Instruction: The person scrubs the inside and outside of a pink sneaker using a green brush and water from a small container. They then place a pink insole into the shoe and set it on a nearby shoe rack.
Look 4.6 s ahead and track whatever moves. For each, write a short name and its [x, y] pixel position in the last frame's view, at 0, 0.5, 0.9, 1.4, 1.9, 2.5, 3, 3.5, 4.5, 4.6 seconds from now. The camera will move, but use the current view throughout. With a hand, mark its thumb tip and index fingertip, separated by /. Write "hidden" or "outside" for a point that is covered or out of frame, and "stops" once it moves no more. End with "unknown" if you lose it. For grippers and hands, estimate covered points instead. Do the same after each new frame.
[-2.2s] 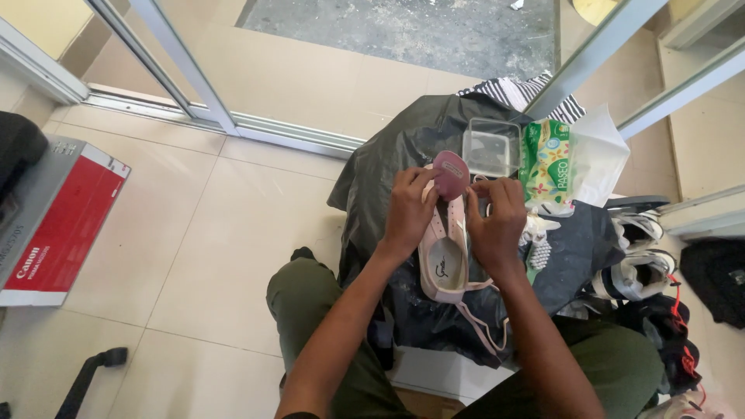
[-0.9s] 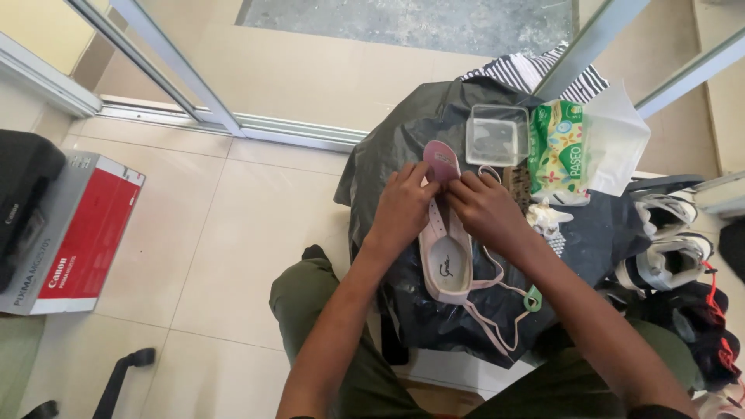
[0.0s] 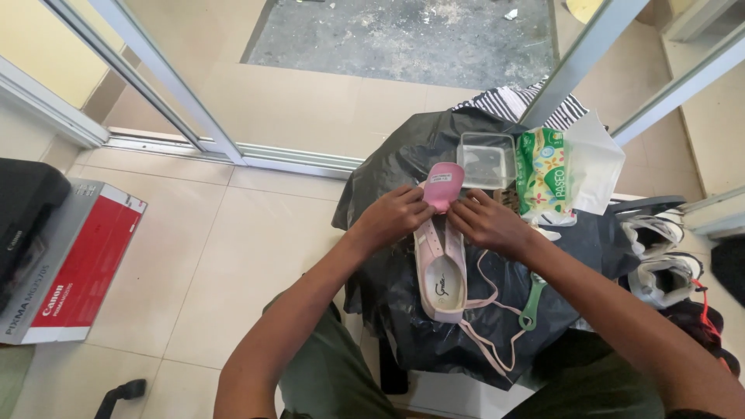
left hand: [429, 211]/[433, 211] [429, 212]/[438, 206] [432, 211]/[441, 207] [431, 213]/[438, 207] [433, 209]/[443, 198] [430, 211]/[438, 186] [437, 212]/[433, 180] [423, 202]/[423, 177] [440, 239]/[434, 235] [434, 218]/[429, 217]
right hand: [450, 214]/[449, 216] [456, 212]/[451, 209] [466, 213]/[445, 204] [462, 220]/[449, 205] [449, 203]/[445, 192] [450, 209]/[444, 185] [447, 213]/[440, 180] [491, 241]/[490, 211] [462, 259]/[466, 250] [462, 260]/[466, 250]

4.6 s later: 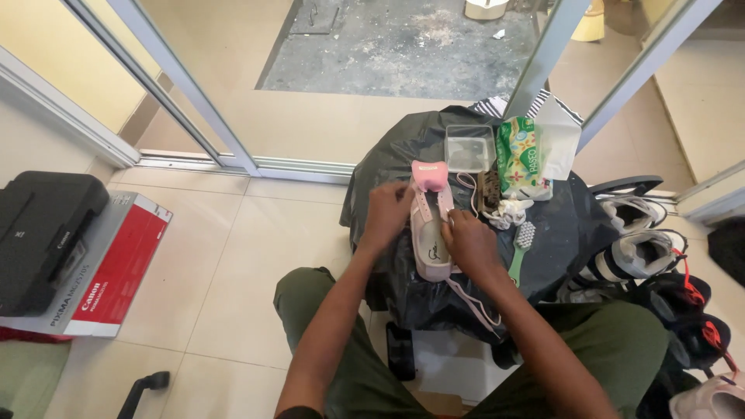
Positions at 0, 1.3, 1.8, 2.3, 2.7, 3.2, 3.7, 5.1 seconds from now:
pink sneaker: [432, 223] [541, 247] outside outside outside outside outside outside
pink sneaker: [710, 402] [710, 402] [710, 402] [710, 402] [710, 402] outside outside outside
left hand: [416, 186]/[414, 188] [459, 240]/[461, 231] [680, 309]/[682, 298] [699, 338]/[698, 338] [696, 344]/[690, 345] [709, 335]/[720, 324] [729, 354]/[730, 339] [722, 367]/[706, 368]
right hand: [444, 227]/[449, 219] [506, 236]/[504, 235] [736, 341]/[733, 339] [738, 378]/[727, 379] [727, 376]/[716, 380] outside outside outside

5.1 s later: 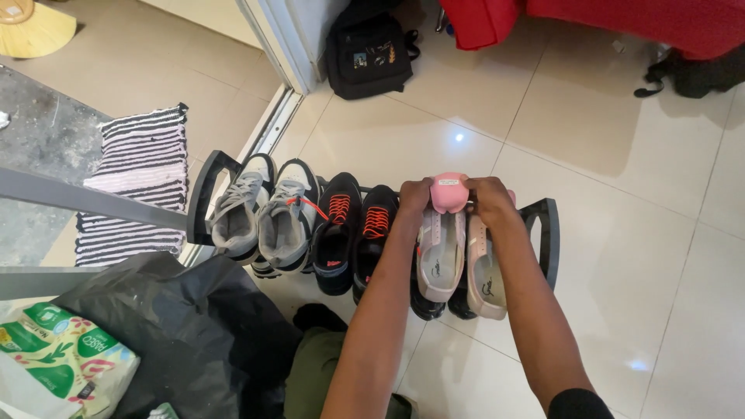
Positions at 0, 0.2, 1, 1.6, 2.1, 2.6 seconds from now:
right hand: [465, 180]/[463, 184] [462, 184]/[460, 184] [469, 186]/[465, 182] [467, 196]/[466, 185] [469, 189]/[463, 183] [469, 186]/[458, 183]

